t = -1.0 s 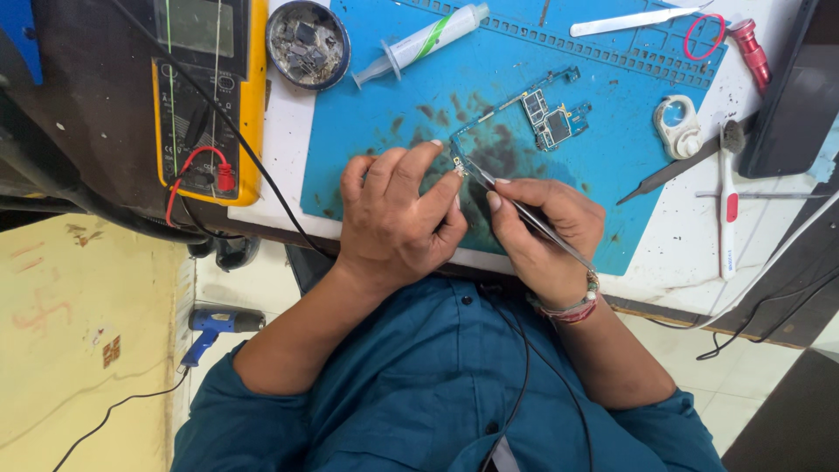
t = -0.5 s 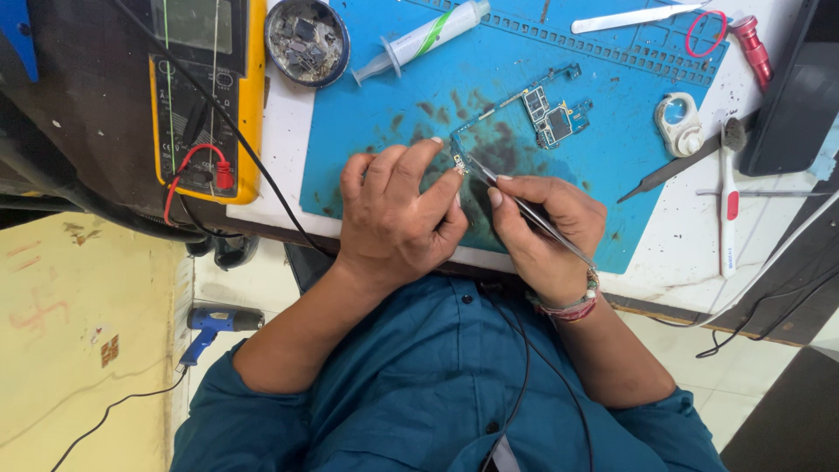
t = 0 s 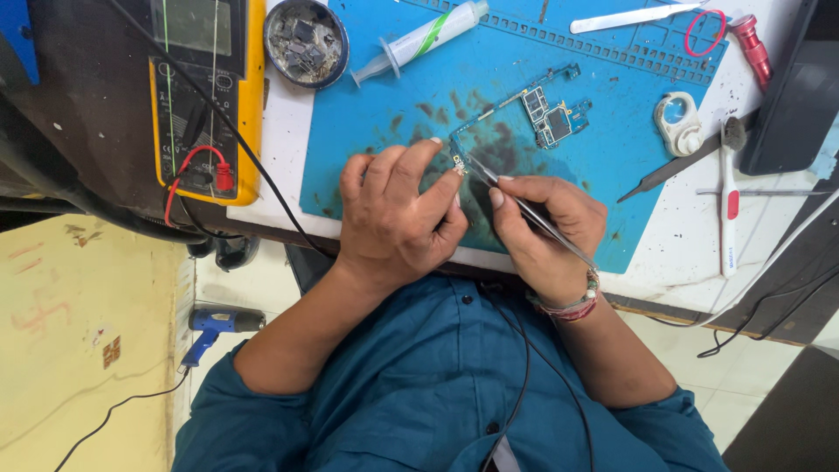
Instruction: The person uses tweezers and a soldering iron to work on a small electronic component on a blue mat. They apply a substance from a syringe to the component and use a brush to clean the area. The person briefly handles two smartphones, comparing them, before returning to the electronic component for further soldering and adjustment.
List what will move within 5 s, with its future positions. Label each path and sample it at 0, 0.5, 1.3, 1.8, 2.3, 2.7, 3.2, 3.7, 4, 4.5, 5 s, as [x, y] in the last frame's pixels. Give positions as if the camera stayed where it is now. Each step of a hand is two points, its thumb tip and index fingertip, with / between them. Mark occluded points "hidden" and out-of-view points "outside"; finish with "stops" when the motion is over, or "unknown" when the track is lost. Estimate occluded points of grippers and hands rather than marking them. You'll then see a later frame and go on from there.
left hand: [454, 195]/[454, 169] [454, 195]/[454, 169] [459, 190]/[453, 163] [456, 177]/[464, 144] [457, 178]/[455, 150] unknown

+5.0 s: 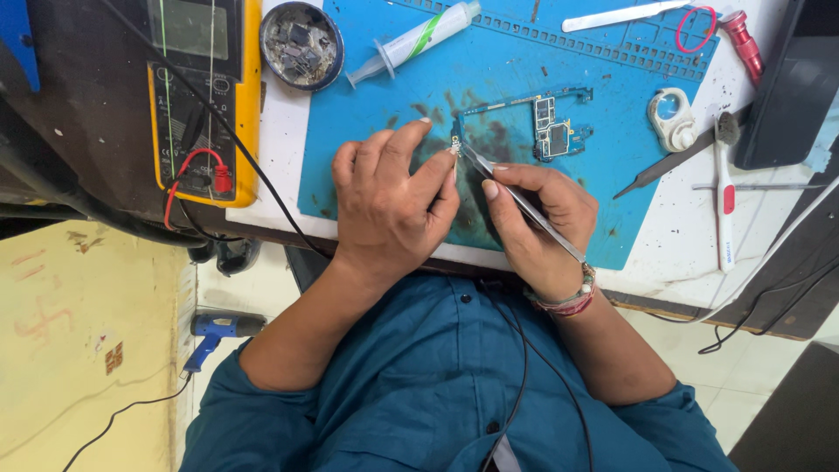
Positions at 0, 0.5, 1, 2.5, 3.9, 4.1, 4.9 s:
metal tweezers: [522, 203] [523, 203] [521, 204] [525, 207] outside stops
right hand: [492, 182]/[500, 171] [493, 182]/[500, 171] [492, 183]/[499, 172] [496, 181]/[502, 170] outside unknown

